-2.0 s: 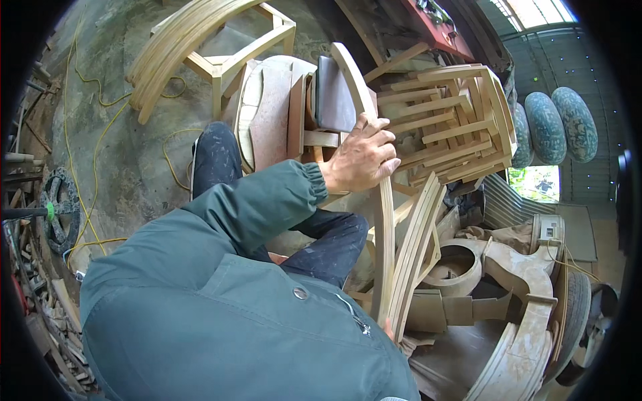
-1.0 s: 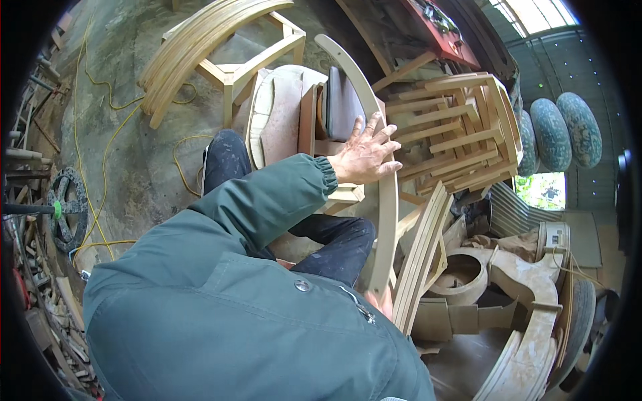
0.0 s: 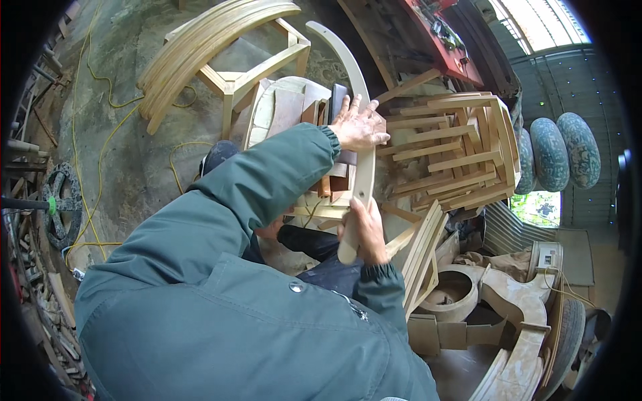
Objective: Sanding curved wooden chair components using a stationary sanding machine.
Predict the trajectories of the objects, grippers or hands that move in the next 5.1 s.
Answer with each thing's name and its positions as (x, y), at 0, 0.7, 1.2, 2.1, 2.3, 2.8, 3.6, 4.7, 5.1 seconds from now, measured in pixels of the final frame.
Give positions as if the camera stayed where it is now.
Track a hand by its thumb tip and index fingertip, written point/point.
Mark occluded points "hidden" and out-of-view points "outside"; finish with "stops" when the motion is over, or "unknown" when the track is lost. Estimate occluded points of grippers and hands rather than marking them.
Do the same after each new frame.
curved wooden chair rail: (365, 122) (400, 232) (383, 229) (412, 281) (411, 285) (398, 223) (353, 83) (372, 228) (371, 131)
left hand: (385, 140)/(378, 118) (407, 222)/(405, 197) (389, 229)/(388, 202) (404, 335)/(418, 305) (403, 343)/(419, 313) (390, 253)/(404, 227) (362, 123)/(372, 96) (378, 271)/(383, 239) (380, 125)/(381, 101)
right hand: (355, 201)/(355, 203) (360, 380)/(359, 368) (373, 376)/(366, 364) outside outside (413, 360)/(437, 343) (365, 125)/(378, 116) (420, 344)/(421, 331) (410, 215)/(411, 208)

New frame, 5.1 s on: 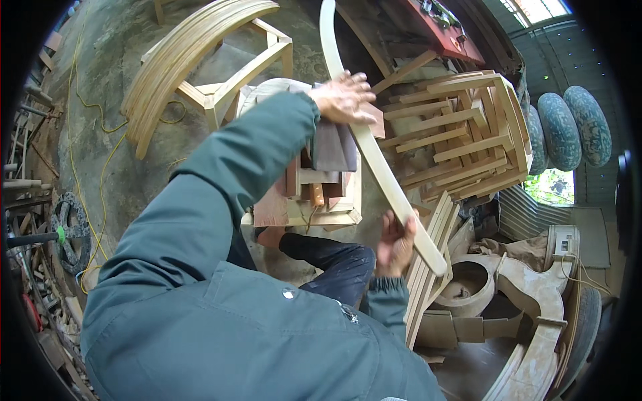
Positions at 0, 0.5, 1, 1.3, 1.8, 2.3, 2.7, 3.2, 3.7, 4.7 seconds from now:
curved wooden chair rail: (361, 130) (352, 139) (373, 272) (364, 217) (356, 108) (373, 209) (399, 264) (354, 114) (354, 114) (367, 153)
left hand: (371, 122)/(370, 95) (363, 122)/(362, 96) (388, 325)/(392, 287) (383, 249)/(382, 212) (359, 87)/(356, 65) (380, 215)/(375, 177) (392, 289)/(406, 249) (351, 181)/(380, 152) (355, 165)/(375, 160) (363, 260)/(371, 230)
right hand: (412, 220)/(413, 211) (386, 227)/(392, 215) (435, 386)/(440, 372) (420, 328)/(418, 318) (406, 182)/(409, 174) (410, 333)/(428, 318) (413, 393)/(434, 385) (375, 218)/(372, 198) (386, 202)/(384, 183) (363, 242)/(386, 220)

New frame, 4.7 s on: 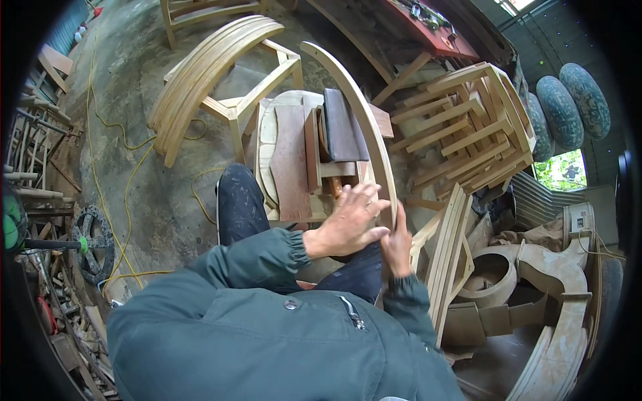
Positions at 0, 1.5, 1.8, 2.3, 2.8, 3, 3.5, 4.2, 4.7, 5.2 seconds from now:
curved wooden chair rail: (375, 140) (494, 137) (371, 206) (389, 215) (375, 163) (363, 125) (351, 110) (390, 222) (369, 141) (348, 91)
left hand: (383, 234)/(386, 204) (490, 173)/(491, 147) (371, 218)/(384, 209) (388, 247)/(396, 238) (386, 192)/(389, 156) (385, 163)/(377, 127) (377, 144)/(367, 118) (400, 209)/(393, 185) (387, 160)/(380, 136) (328, 160)/(318, 140)
right hand: (382, 224)/(400, 200) (412, 282)/(448, 280) (456, 287)/(479, 272) (396, 343)/(406, 332) (388, 291)/(397, 275) (383, 230)/(391, 213) (384, 183)/(384, 153) (401, 354)/(413, 339) (375, 253)/(381, 251) (354, 127)/(344, 135)

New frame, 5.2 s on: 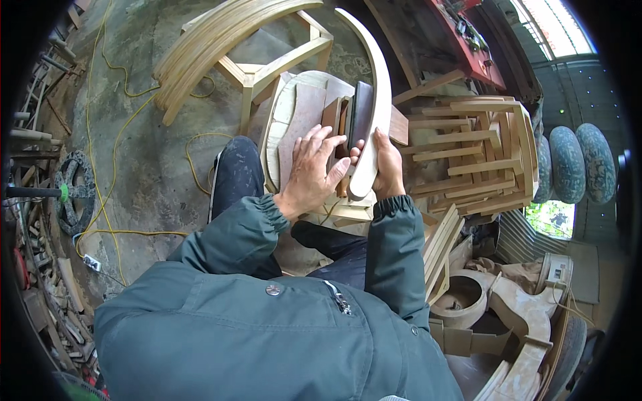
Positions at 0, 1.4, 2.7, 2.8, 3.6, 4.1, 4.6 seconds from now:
curved wooden chair rail: (382, 92) (404, 221) (388, 126) (385, 106) (397, 221) (395, 160) (397, 127)
left hand: (347, 163)/(342, 138) (414, 252)/(423, 217) (393, 110)/(387, 87) (394, 119)/(392, 96) (393, 242)/(402, 240) (385, 185)/(401, 168) (352, 177)/(361, 154)
right hand: (378, 132)/(366, 137) (366, 382)/(371, 375) (376, 219)/(372, 227) (374, 188)/(366, 197) (392, 328)/(383, 318) (392, 220)/(409, 209) (403, 170)/(415, 154)

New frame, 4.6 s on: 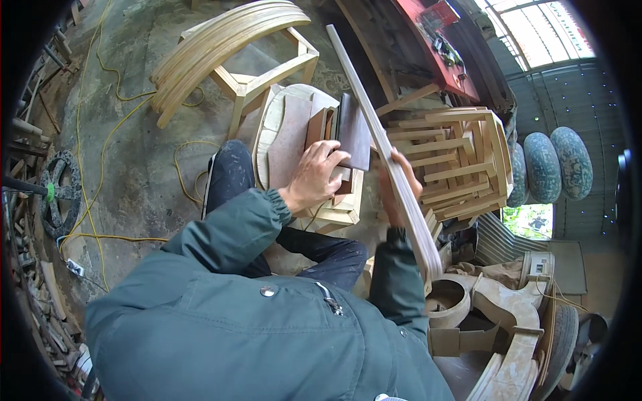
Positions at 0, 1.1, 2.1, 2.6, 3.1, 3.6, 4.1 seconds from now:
curved wooden chair rail: (377, 130) (408, 207) (382, 161) (400, 243) (379, 172) (370, 131) (411, 252)
left hand: (338, 176)/(346, 154) (387, 172)/(397, 163) (385, 189)/(385, 156) (394, 265)/(397, 226) (385, 153)/(383, 129) (373, 107)/(363, 89) (412, 274)/(416, 238)
right hand: (384, 167)/(394, 153) (444, 298)/(463, 284) (415, 224)/(416, 215) (463, 350)/(462, 336) (417, 253)/(411, 247) (392, 170)/(398, 166) (458, 358)/(470, 344)

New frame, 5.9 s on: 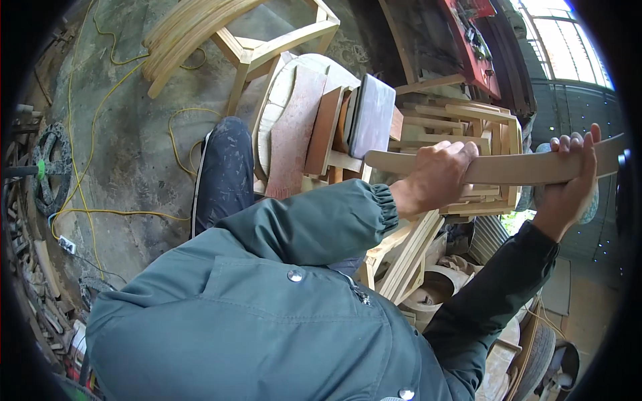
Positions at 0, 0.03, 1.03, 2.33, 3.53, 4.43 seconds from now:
curved wooden chair rail: (497, 169) (495, 167) (484, 133) (465, 128) (424, 308) (474, 294)
left hand: (472, 176)/(469, 158) (471, 175)/(468, 157) (464, 146)/(459, 126) (373, 159)/(390, 165) (395, 257)/(398, 239) (476, 282)/(473, 265)
right hand: (585, 143)/(584, 126) (585, 141)/(584, 124) (545, 103)/(554, 100) (498, 82)/(509, 83) (448, 351)/(458, 344) (437, 302)/(446, 304)

